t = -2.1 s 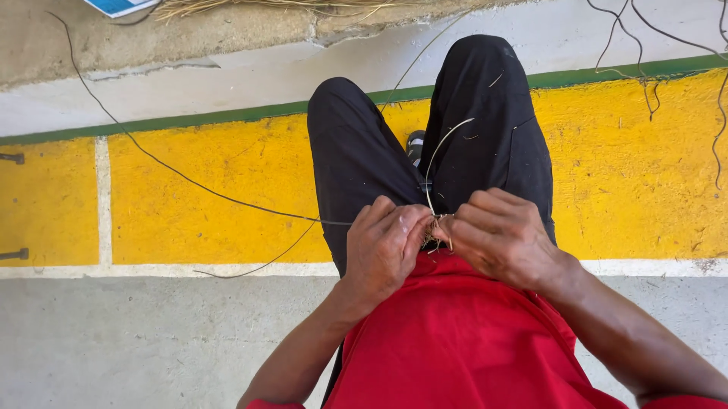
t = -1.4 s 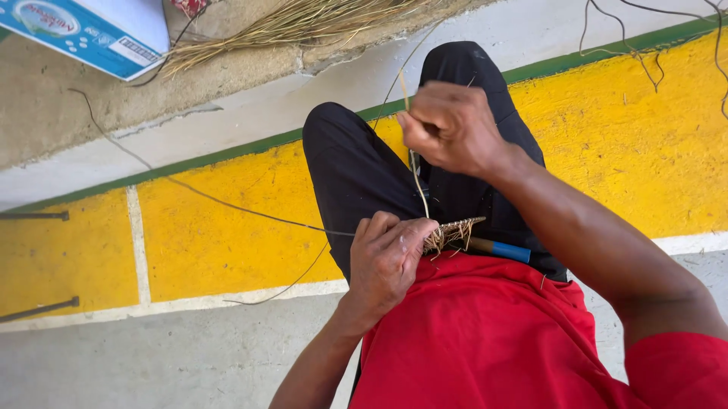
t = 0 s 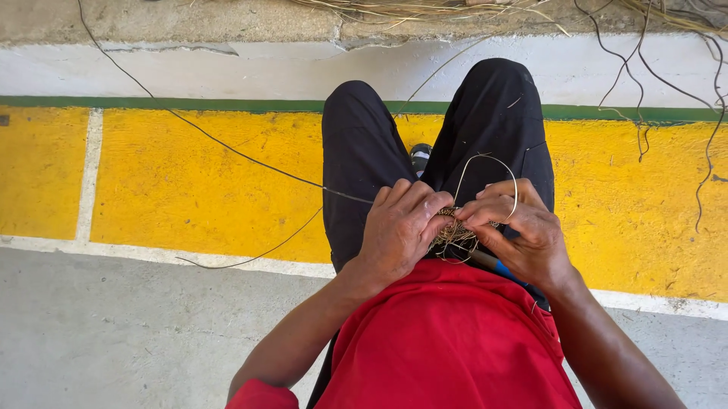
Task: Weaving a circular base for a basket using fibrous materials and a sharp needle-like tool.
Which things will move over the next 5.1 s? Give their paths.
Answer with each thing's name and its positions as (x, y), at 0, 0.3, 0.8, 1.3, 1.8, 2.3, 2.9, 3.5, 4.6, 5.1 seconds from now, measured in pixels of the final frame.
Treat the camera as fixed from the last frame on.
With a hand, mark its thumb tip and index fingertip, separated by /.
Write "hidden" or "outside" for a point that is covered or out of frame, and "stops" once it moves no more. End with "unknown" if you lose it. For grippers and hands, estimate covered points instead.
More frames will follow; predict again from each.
round woven basket base: (452, 228) (454, 228) (452, 234) (454, 230) (449, 237) (454, 257) (475, 245) (459, 245) (462, 233) (472, 233)
pale weaving fiber strip: (486, 157) (487, 160) (504, 169) (500, 170) (491, 181) (474, 304) (486, 270) (466, 255) (477, 226) (459, 179)
long dark core reed: (193, 125) (198, 127) (220, 111) (222, 119) (223, 112) (217, 126) (226, 105) (223, 116) (219, 109) (231, 96)
left hand: (452, 223)/(450, 199) (454, 223)/(454, 198) (454, 221)/(464, 198) (457, 218)/(454, 208) (454, 228)/(452, 219) (453, 254)/(448, 245) (440, 242)/(455, 238) (442, 234)/(449, 228) (451, 224)/(465, 212) (453, 224)/(472, 215)
right hand: (466, 231)/(471, 223) (463, 224)/(466, 216) (464, 222)/(470, 217) (470, 223)/(478, 220) (464, 236)/(472, 228) (459, 254)/(460, 247) (485, 169)/(486, 167) (463, 221)/(466, 218) (484, 219)/(478, 221) (460, 113)/(486, 141)

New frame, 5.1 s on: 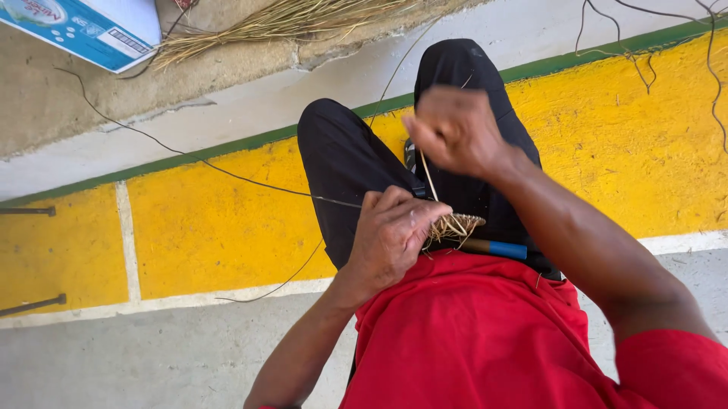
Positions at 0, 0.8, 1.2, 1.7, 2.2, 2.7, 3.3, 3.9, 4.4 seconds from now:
round woven basket base: (452, 225) (446, 214) (437, 219) (434, 207) (444, 217) (443, 214) (438, 215) (430, 220) (429, 226)
pale weaving fiber strip: (428, 176) (415, 141) (420, 152) (416, 113) (463, 171) (458, 130) (465, 140) (460, 150) (460, 160)
long dark core reed: (191, 158) (169, 160) (188, 165) (164, 182) (168, 196) (166, 189) (163, 185) stops
left hand: (433, 221)/(447, 208) (426, 196)/(429, 178) (428, 202)/(425, 195) (425, 194)/(426, 187) (427, 203)/(432, 193) (414, 204)/(440, 183) (417, 202)/(438, 183) (425, 201)/(428, 195) (426, 206)/(426, 204)
right hand: (410, 114)/(444, 133) (460, 130)/(461, 121) (457, 212)/(455, 199) (447, 239)/(448, 232) (487, 146)/(479, 154) (474, 196)/(491, 161) (461, 204)/(464, 196) (446, 207)/(448, 201) (442, 215)/(445, 207)

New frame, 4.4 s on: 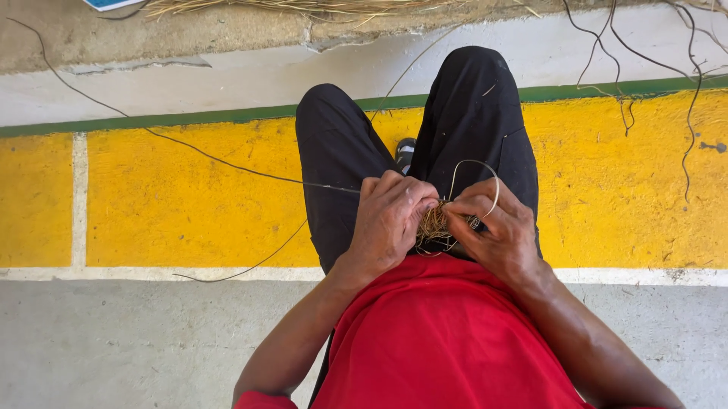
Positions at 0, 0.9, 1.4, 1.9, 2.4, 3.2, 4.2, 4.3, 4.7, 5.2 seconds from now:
round woven basket base: (435, 223) (455, 228) (464, 229) (455, 223) (441, 222) (456, 232) (461, 223) (459, 223) (448, 219) (440, 218)
pale weaving fiber strip: (474, 161) (452, 178) (502, 165) (481, 137) (481, 184) (464, 247) (457, 156) (462, 165) (477, 147) (479, 179)
long dark core reed: (162, 135) (180, 135) (191, 123) (179, 133) (173, 132) (193, 127) (199, 115) (196, 108) (187, 120) (176, 123)
left hand: (435, 202)/(434, 199) (441, 223)/(444, 213) (447, 224)/(451, 213) (431, 212)/(457, 197) (429, 209)/(454, 194) (441, 223)/(444, 206) (442, 216)/(446, 209) (441, 212)/(444, 203) (430, 202)/(450, 192) (428, 203)/(448, 187)
right hand: (447, 213)/(453, 206) (477, 160)/(464, 167) (525, 102)/(524, 151) (512, 226)/(521, 207) (457, 220)/(462, 213) (461, 218)/(451, 209) (477, 60)/(494, 101) (482, 69)/(501, 116) (499, 231)/(503, 216) (453, 216)/(457, 210)

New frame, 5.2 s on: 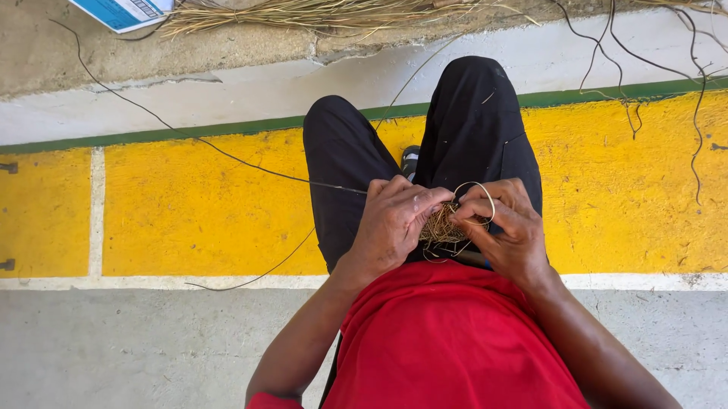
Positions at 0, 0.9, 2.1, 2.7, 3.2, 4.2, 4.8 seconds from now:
round woven basket base: (441, 224) (442, 233) (457, 229) (444, 225) (441, 226) (441, 232) (453, 247)
pale weaving fiber strip: (479, 185) (470, 217) (444, 184) (463, 173) (462, 183) (469, 195) (464, 261)
long dark core reed: (188, 136) (193, 135) (208, 131) (192, 140) (181, 139) (190, 137) (205, 151)
left hand: (430, 209)/(448, 194) (435, 222)/(447, 202) (440, 215)/(445, 206) (430, 206)/(447, 197) (432, 207)/(445, 195) (435, 218)/(450, 198) (446, 241)/(442, 229)
right hand: (454, 222)/(458, 216) (463, 233)/(455, 221) (428, 121)/(459, 148) (480, 236)/(483, 209) (456, 222)/(459, 212) (453, 229)/(458, 219) (457, 238)/(453, 229)

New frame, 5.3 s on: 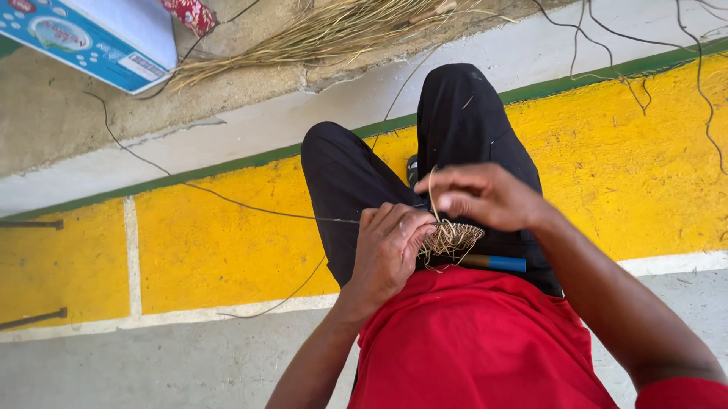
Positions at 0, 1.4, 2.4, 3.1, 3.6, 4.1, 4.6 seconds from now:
round woven basket base: (450, 237) (424, 259) (420, 257) (445, 253) (440, 229) stops
pale weaving fiber strip: (432, 195) (455, 194) (459, 199) (473, 187) (453, 152) (454, 190) (463, 184)
long dark core reed: (199, 189) (180, 220) (189, 220) (185, 214) (176, 194) (180, 190) (196, 183)
left hand: (433, 229)/(431, 218) (413, 279)/(392, 270) (439, 283)/(408, 290) (431, 253)/(431, 245) (428, 207)/(429, 202) (427, 213)/(428, 209) (421, 211)/(442, 195)
right hand: (438, 194)/(427, 187) (464, 284)/(457, 271) (459, 282)/(453, 274) (444, 226)/(437, 223) (478, 223)/(481, 202) (456, 177)/(459, 190) (475, 241)/(477, 221)

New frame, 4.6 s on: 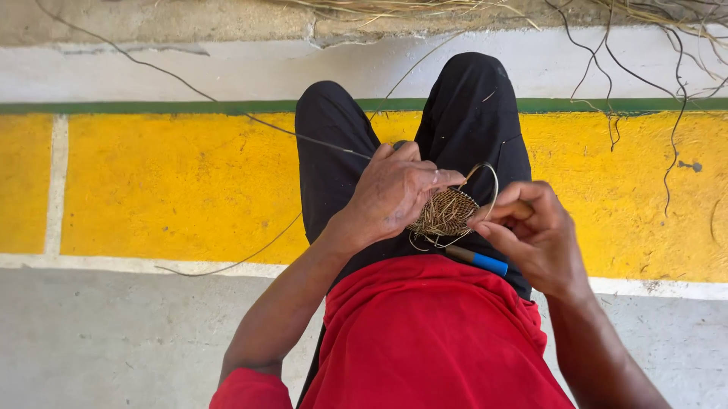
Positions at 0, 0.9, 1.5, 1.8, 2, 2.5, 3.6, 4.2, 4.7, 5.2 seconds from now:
round woven basket base: (445, 212) (437, 215) (438, 215) (440, 211) (447, 207) (447, 199) (447, 202) (444, 204) (443, 193) (434, 197)
pale weaving fiber strip: (490, 170) (481, 173) (482, 170) (481, 165) (498, 149) (486, 141) (482, 157) (484, 159) (490, 138) (498, 155)
blue-handled awl: (478, 260) (478, 260) (478, 260) (478, 260) (467, 252) (468, 235) (463, 237) (465, 238) (457, 216) (455, 219)
long dark core reed: (199, 93) (203, 98) (203, 101) (194, 109) (203, 104) (175, 115) (171, 113) (167, 116) (162, 111) (195, 109)
left hand: (435, 189)/(461, 177) (440, 189)/(462, 173) (439, 192)/(438, 191) (438, 186)/(438, 185) (446, 193)/(438, 182) (444, 192)/(437, 177) (440, 202)/(432, 186) (440, 205)/(430, 189) (442, 201)/(431, 179) (434, 193)/(426, 173)
right hand: (487, 230)/(495, 210) (456, 204)/(463, 199) (453, 202)/(463, 199) (464, 205)/(473, 201) (472, 254)/(480, 236) (464, 248)/(466, 205) (455, 245)/(450, 205) (459, 247)/(448, 202) (459, 230)/(451, 194) (456, 230)/(453, 196)

